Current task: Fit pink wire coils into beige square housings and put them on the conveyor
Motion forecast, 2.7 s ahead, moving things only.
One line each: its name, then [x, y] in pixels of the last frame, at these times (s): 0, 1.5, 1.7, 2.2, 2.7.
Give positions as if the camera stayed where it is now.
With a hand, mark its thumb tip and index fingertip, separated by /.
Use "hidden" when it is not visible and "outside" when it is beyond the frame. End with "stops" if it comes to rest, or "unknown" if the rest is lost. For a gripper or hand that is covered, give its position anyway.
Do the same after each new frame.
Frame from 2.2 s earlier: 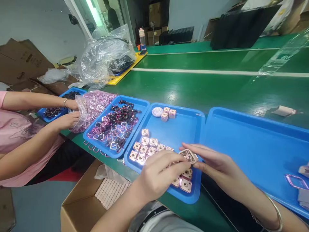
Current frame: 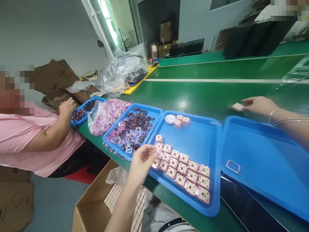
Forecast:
beige square housing: [184, 159] [207, 146] [207, 148] [205, 148] [204, 148]
left hand: [158, 152]/[156, 150] [168, 135]/[171, 140] [174, 137]/[181, 145] [134, 132]/[134, 134] [136, 121]/[133, 118]

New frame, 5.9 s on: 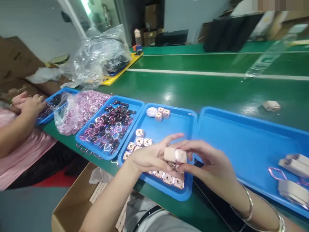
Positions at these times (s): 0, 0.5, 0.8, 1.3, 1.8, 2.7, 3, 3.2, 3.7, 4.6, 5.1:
beige square housing: [175, 155] [184, 151] [187, 150] [195, 154] [197, 163] [191, 164] [190, 164] [188, 164] [186, 159] [183, 160] [182, 160]
small black component with pink wires: hidden hidden [170, 173] [170, 163] [154, 158] [181, 168] [184, 171] [181, 167] hidden hidden [166, 157]
left hand: [173, 174]/[184, 135] [188, 171]/[178, 131] [182, 167]/[174, 141] [173, 161]/[177, 161] [164, 158]/[165, 157] [180, 164]/[190, 163] [178, 167]/[190, 164] [174, 163]/[184, 166] [175, 167]/[184, 170] [176, 162]/[186, 167] [174, 163]/[172, 147]
right hand: [177, 163]/[181, 152] [180, 160]/[178, 149] [184, 161]/[184, 146] [189, 163]/[196, 152] [189, 174]/[185, 164] [188, 174]/[176, 141] [186, 174]/[175, 141] [184, 173]/[174, 141] [189, 169]/[172, 141] [184, 167]/[171, 144] [178, 171]/[176, 147]

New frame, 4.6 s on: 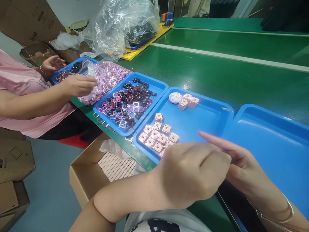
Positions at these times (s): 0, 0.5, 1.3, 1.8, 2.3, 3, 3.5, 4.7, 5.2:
beige square housing: [221, 155] [218, 155] [203, 139] [220, 132] [239, 122] [240, 135] [237, 130] [221, 136] [202, 136]
small black component with pink wires: hidden [192, 147] hidden hidden hidden [247, 141] [231, 132] hidden hidden
left hand: [219, 156]/[224, 165] [202, 155]/[203, 138] [200, 129]/[194, 121] unknown
right hand: [220, 164]/[202, 134] [211, 166]/[211, 138] [224, 147]/[221, 151] unknown

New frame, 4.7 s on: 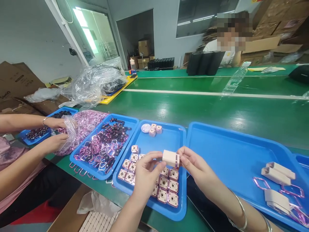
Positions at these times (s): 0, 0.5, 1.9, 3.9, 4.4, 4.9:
beige square housing: [170, 159] [165, 160] [179, 127] [294, 189] [276, 192] [263, 188]
small black component with pink wires: hidden hidden [168, 133] [262, 203] [262, 209] [252, 201]
left hand: [167, 162]/[164, 155] [165, 167]/[153, 157] [148, 167]/[144, 155] outside/[295, 205] outside/[281, 205] outside/[279, 213]
right hand: [178, 153]/[181, 163] [176, 155]/[179, 166] [178, 134]/[181, 128] [265, 193]/[275, 184] [259, 194]/[270, 187] [251, 193]/[257, 184]

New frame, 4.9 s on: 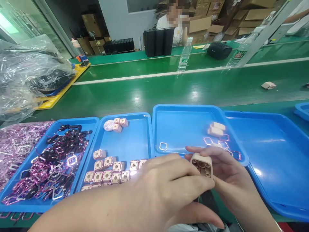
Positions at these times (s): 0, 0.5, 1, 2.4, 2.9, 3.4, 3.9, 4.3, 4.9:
beige square housing: [202, 166] [199, 168] [190, 166] hidden [167, 114] stops
beige square housing: [139, 173] [139, 173] [139, 173] [139, 173] [142, 173] [137, 175] [153, 167] [152, 170] [147, 174]
small black component with pink wires: [195, 183] [191, 176] [187, 170] hidden hidden hidden hidden hidden hidden
left hand: outside/[214, 187] [191, 179]/[197, 172] [179, 171]/[191, 172] [43, 222]/[41, 210] [51, 182]/[52, 175] [65, 150]/[61, 148] [37, 159]/[42, 154] [68, 165]/[68, 159] [75, 177]/[71, 168]
right hand: [198, 167]/[201, 157] [202, 168]/[190, 153] [194, 169]/[184, 154] unknown

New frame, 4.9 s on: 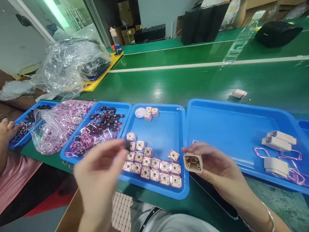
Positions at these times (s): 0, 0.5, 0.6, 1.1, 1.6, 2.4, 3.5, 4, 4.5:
beige square housing: [193, 162] [191, 162] [189, 160] [190, 160] [190, 161] [191, 166] [175, 168] [189, 157] [198, 158]
small black component with pink wires: [127, 146] [180, 172] [179, 173] [180, 166] [190, 176] [176, 163] hidden hidden hidden
left hand: [124, 147]/[120, 138] [178, 175]/[176, 167] [177, 176]/[175, 168] [179, 169]/[181, 164] [188, 178]/[193, 173] [175, 166]/[180, 160] [170, 163]/[169, 159] [174, 160]/[177, 160] [190, 162]/[195, 168]
right hand: [196, 167]/[195, 156] [191, 166]/[192, 155] [190, 163]/[191, 153] [189, 164]/[190, 153] [191, 166]/[191, 154] [196, 166]/[186, 154] [177, 179]/[186, 164] [193, 152]/[190, 146] [201, 151]/[192, 152]

